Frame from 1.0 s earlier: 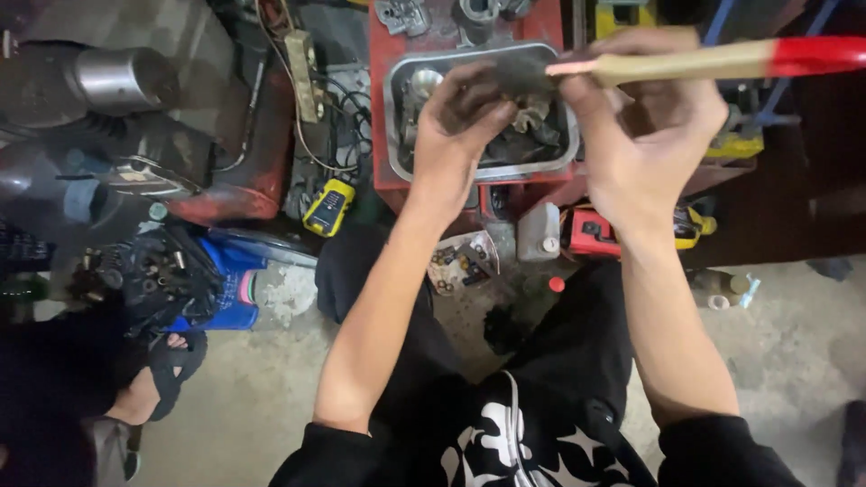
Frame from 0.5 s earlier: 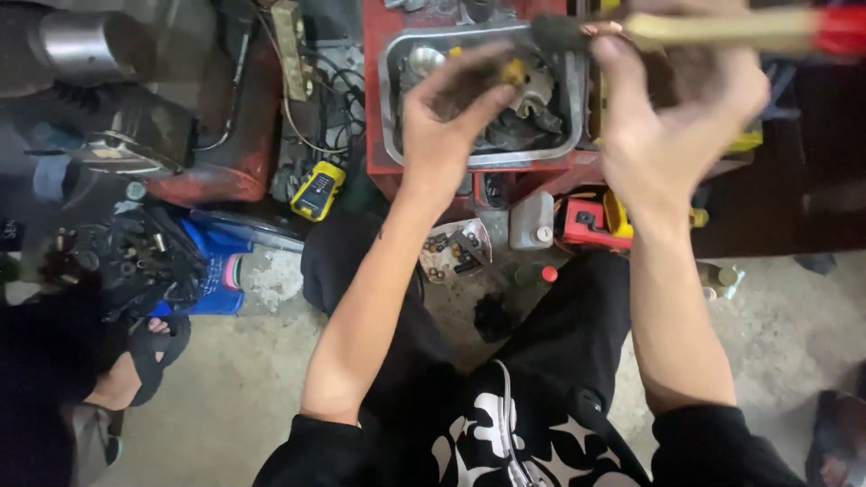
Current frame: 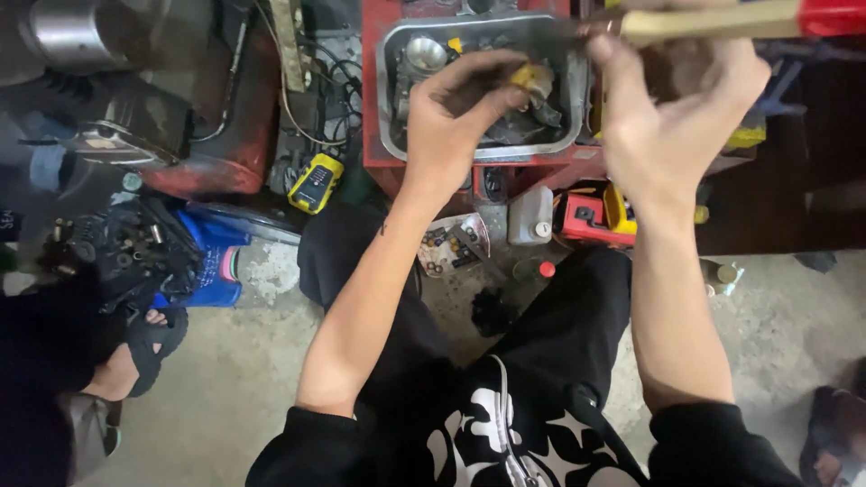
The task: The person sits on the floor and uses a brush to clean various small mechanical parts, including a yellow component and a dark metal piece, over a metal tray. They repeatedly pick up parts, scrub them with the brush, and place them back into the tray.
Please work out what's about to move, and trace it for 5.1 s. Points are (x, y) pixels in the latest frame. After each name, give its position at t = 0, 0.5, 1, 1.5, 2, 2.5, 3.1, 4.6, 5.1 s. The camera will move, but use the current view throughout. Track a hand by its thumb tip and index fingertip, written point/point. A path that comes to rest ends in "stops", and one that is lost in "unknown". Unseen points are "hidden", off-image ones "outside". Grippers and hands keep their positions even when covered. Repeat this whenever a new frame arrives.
wooden brush with red handle end: (710, 22) (715, 39) (725, 53) (744, 53) (731, 46) (725, 27) (742, 26) (737, 31) (724, 42)
left hand: (523, 98)/(517, 64) (522, 92)/(525, 49) (499, 72)/(519, 48) (505, 85)/(529, 70) (506, 82)/(534, 73) (508, 81)/(533, 82) (503, 86)/(533, 67) (536, 108)/(521, 44) (531, 104)/(523, 64)
right hand: (605, 26)/(639, 20) (602, 47)/(638, 29) (618, 40)/(649, 27) (606, 39)/(641, 24) (616, 36)/(627, 28) (614, 28)/(626, 19) (611, 35)/(635, 17) (618, 40)/(655, 33) (608, 41)/(644, 39)

